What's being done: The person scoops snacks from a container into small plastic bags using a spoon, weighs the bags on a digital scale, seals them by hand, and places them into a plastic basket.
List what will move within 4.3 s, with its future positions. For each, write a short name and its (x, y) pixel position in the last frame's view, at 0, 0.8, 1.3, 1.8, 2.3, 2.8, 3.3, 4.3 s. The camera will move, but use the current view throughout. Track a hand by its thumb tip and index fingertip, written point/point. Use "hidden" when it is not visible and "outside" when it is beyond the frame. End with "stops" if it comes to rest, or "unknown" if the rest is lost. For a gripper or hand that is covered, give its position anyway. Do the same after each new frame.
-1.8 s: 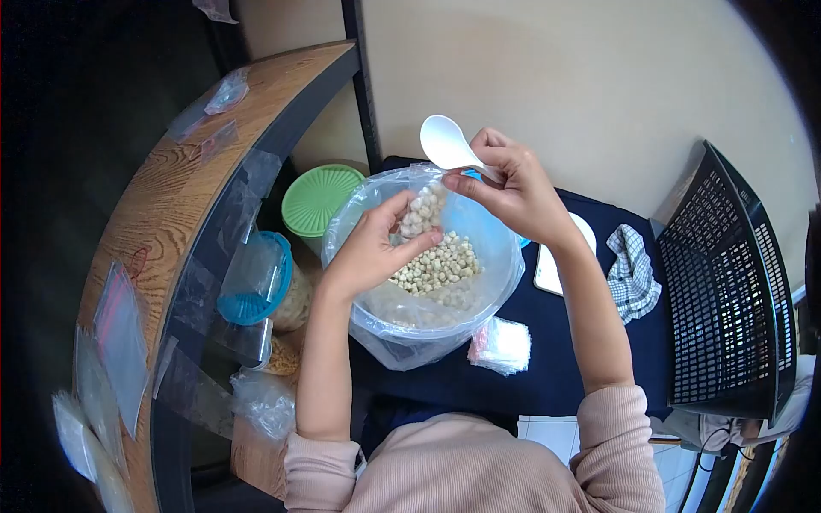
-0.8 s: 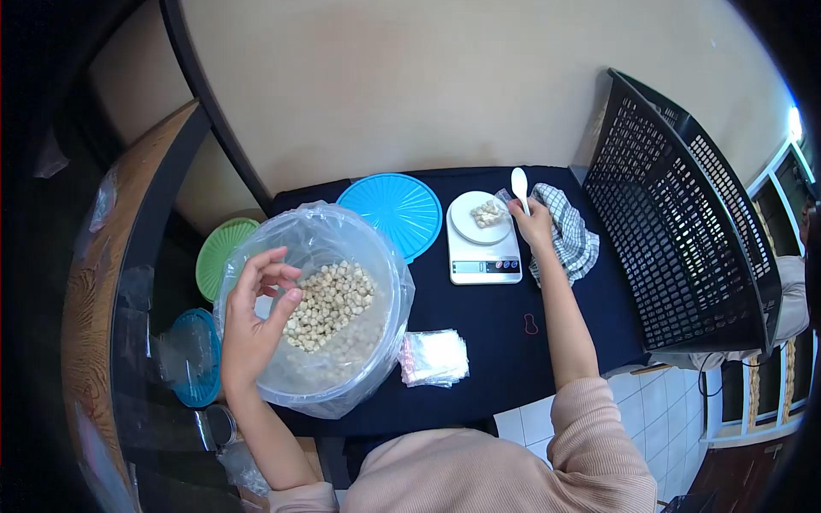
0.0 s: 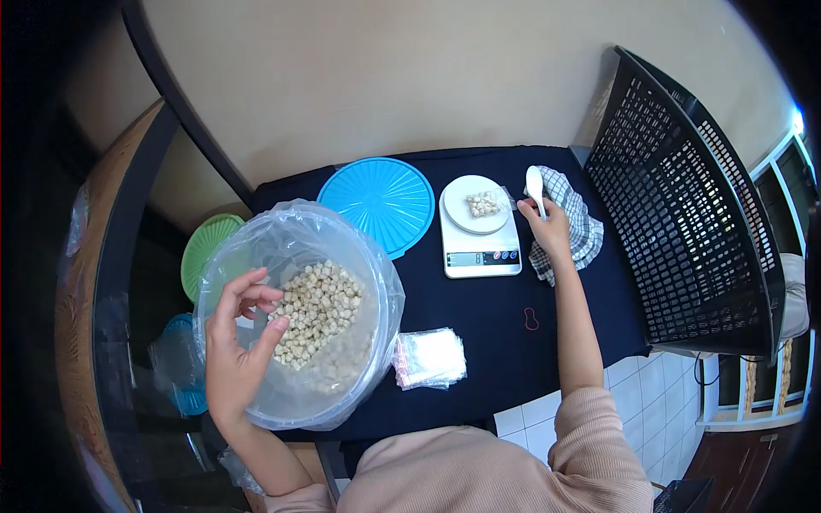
white plastic spoon: (536, 191) (521, 179) (348, 143) (253, 244) (270, 228) (265, 233) (260, 252) (244, 269)
small clear zip bag: (486, 204) (485, 200) (307, 231) (251, 309) (254, 296) (255, 299) (249, 306) (235, 299)
left hand: (283, 321)/(264, 272) (285, 325)/(265, 275) (237, 303)/(213, 259) (233, 298)/(225, 284) (224, 294)/(225, 288) (228, 299)/(224, 297) (247, 305)/(203, 264) (237, 303)/(187, 264)
right hand: (519, 204)/(526, 207) (511, 195)/(515, 194) (331, 183)/(333, 173) (243, 292)/(248, 279) (251, 279)/(255, 263) (253, 281)/(259, 265) (252, 296)/(255, 281) (255, 307)/(251, 284)

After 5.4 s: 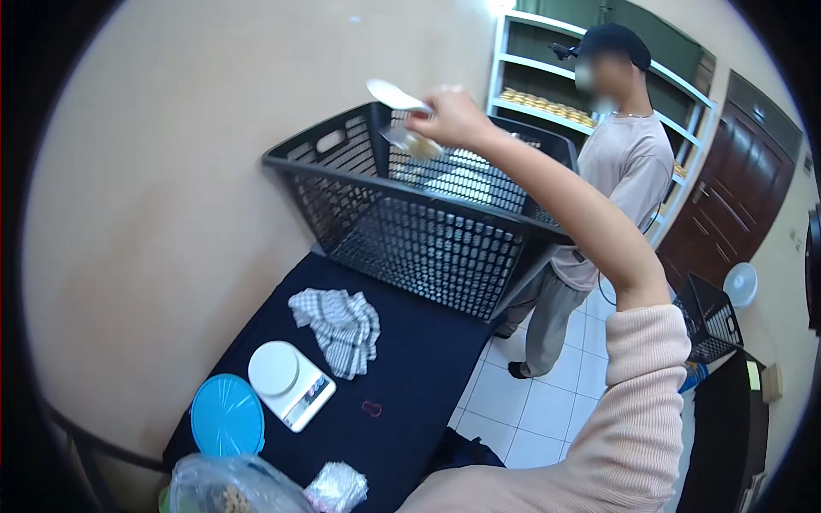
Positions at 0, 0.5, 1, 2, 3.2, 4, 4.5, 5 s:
white plastic spoon: hidden hidden (390, 148) (333, 496) (318, 480) (315, 475) (323, 461) (322, 460)

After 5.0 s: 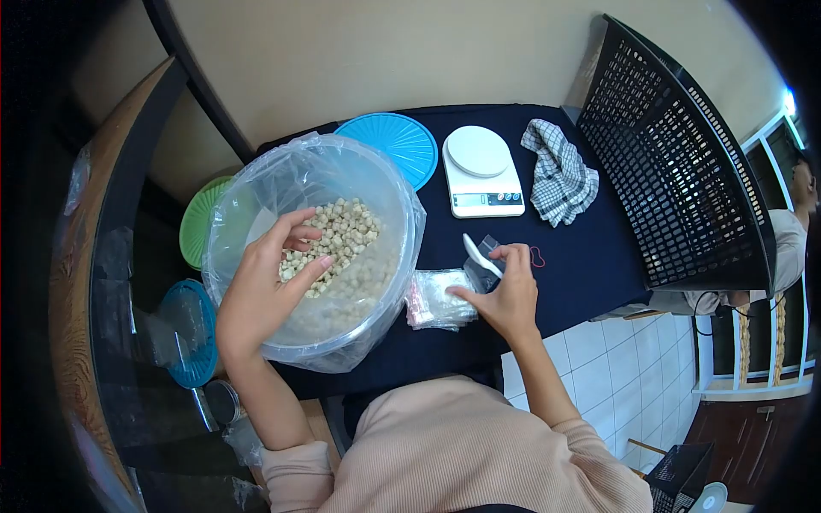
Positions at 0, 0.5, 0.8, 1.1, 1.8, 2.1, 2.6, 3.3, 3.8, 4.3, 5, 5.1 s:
white plastic spoon: (481, 258) (514, 95) (346, 117) (380, 92) (317, 109) (302, 124) (316, 107) (320, 143) (307, 149) (307, 121) (295, 207) (295, 216)
small clear zip bag: (482, 263) (402, 150) (281, 191) (290, 199) (255, 226) (259, 228) (269, 216) (287, 226) (278, 234) (233, 216) stops
left hand: (328, 262)/(316, 215) (320, 252)/(289, 179) (302, 244)/(264, 176) (298, 231)/(278, 181) (297, 229)/(240, 177) (304, 233)/(254, 188) (278, 223)/(233, 173) (304, 234)/(271, 183) (308, 243)/(278, 191) (258, 215)/(224, 184) (268, 216)/(224, 181) (267, 217)/(224, 180)
right hand: (462, 281)/(497, 259) (426, 164)/(429, 155) (301, 194)/(303, 180) (313, 184)/(310, 148) (269, 227)/(283, 197) (266, 224)/(264, 198) (287, 209)/(283, 177) (319, 194)/(302, 195) (293, 218)/(304, 197) (321, 131)/(350, 116) (353, 253)/(356, 250) (346, 260)/(349, 255)

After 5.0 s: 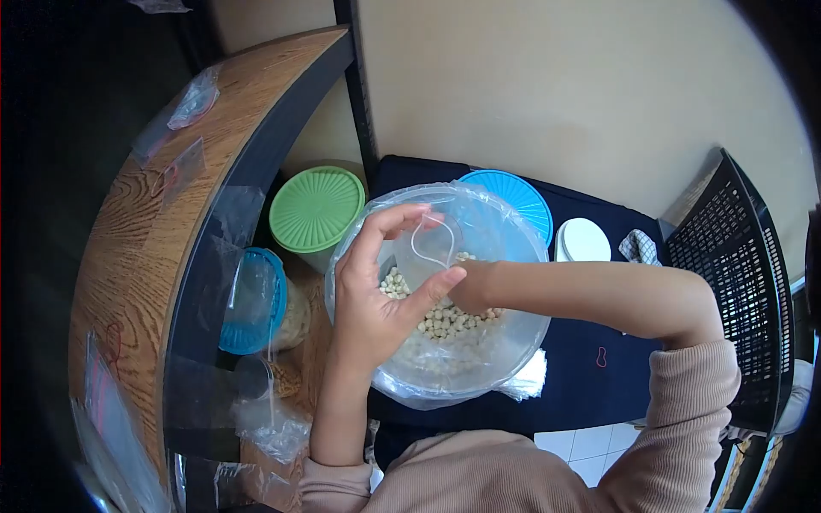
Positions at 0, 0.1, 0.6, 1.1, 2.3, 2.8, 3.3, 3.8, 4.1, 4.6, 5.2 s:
white plastic spoon: (450, 253) (443, 259) (415, 285) (475, 235) (502, 186) (424, 251) (389, 281) (469, 229) (504, 204) (486, 223) (502, 221)
small clear zip bag: (427, 249) (428, 248) (375, 231) (403, 238) (420, 254) (404, 243) (394, 239) (410, 245) (428, 256) (427, 257) (423, 250)
left hand: (463, 271)/(423, 211) (462, 271)/(423, 210) (417, 246)/(362, 189) (437, 254)/(393, 201) (451, 267)/(421, 225) (435, 257)/(399, 211) (424, 253)/(384, 206) (439, 254)/(403, 209) (459, 267)/(428, 225) (458, 270)/(426, 232) (446, 262)/(421, 221)
right hand: (461, 304)/(462, 301) (447, 305)/(449, 301) (427, 287)/(430, 289) (509, 231)/(506, 235) (546, 207)/(542, 199) (460, 300)/(456, 292) (429, 287)/(436, 295) (494, 227)/(494, 232) (528, 200)/(532, 211) (531, 211)/(525, 218) (530, 220)/(529, 223)

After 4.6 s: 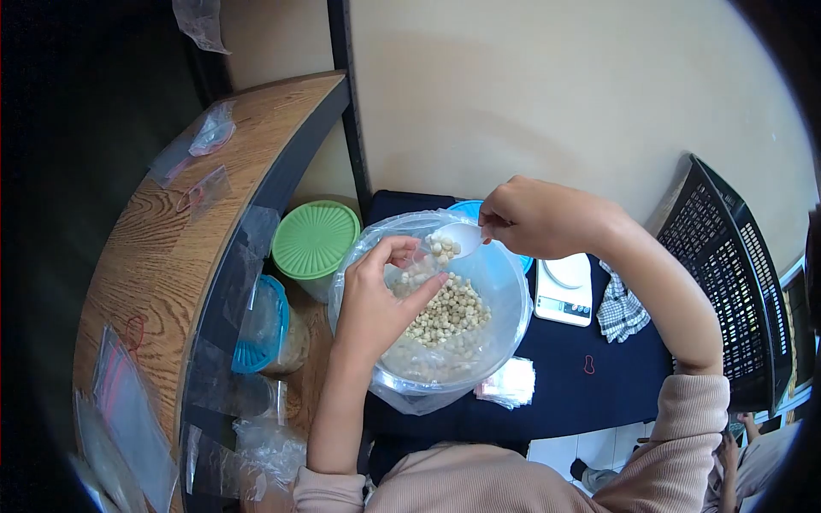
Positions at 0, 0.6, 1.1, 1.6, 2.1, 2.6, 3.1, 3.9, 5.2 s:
white plastic spoon: (464, 239) (479, 238) (490, 199) (449, 210) (457, 209) (448, 215) (435, 214) (431, 286) (474, 216)
small clear zip bag: (417, 269) (413, 262) (413, 259) (426, 272) (436, 275) (435, 265) (429, 268) (393, 258) (405, 263)
left hand: (443, 278)/(415, 248) (433, 272)/(411, 239) (433, 268)/(410, 234) (454, 291)/(427, 233) (462, 302)/(441, 240) (467, 313)/(424, 223) (457, 293)/(425, 235) (417, 252)/(406, 223) (440, 273)/(416, 226)
right hand: (500, 226)/(497, 233) (502, 234)/(503, 238) (482, 235)/(494, 236) (453, 240)/(447, 231) (459, 243)/(454, 233) (463, 237)/(460, 227) (445, 245)/(441, 235) (454, 288)/(452, 283) (503, 210)/(508, 221)

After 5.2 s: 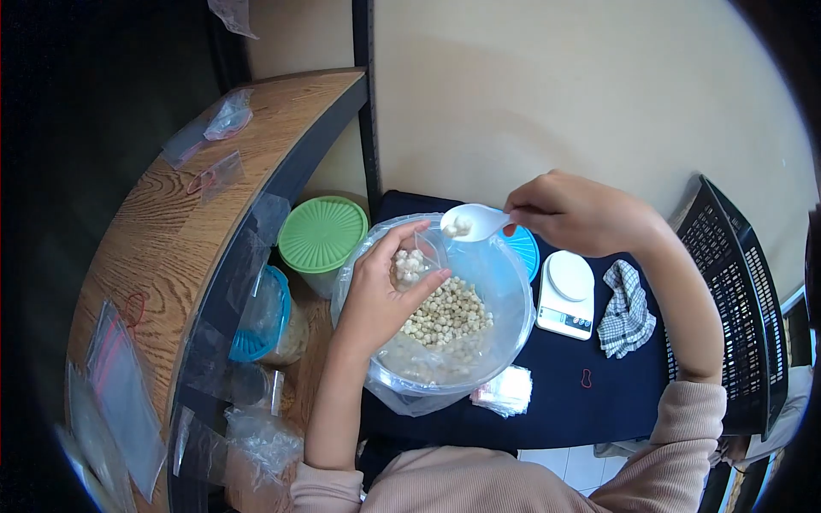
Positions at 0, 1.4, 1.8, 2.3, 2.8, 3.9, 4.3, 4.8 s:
white plastic spoon: (485, 221) (489, 238) (486, 212) (518, 237) (634, 237) (613, 265) (607, 258) (647, 262)
small clear zip bag: (413, 263) (414, 270) (414, 263) (466, 285) (609, 265) (576, 276) (577, 276) (633, 277)
left hand: (447, 274)/(427, 227) (452, 287)/(432, 238) (440, 279)/(423, 221) (501, 303)/(485, 248) (568, 307)/(526, 222) (479, 291)/(455, 259) (481, 290)/(460, 260) (594, 351)/(603, 337)
right hand: (514, 216)/(517, 228) (514, 234)/(506, 236) (475, 250)/(486, 234) (513, 269)/(510, 262) (627, 252)/(623, 251) (606, 276)/(603, 282) (592, 273)/(593, 289) (640, 272)/(640, 269)

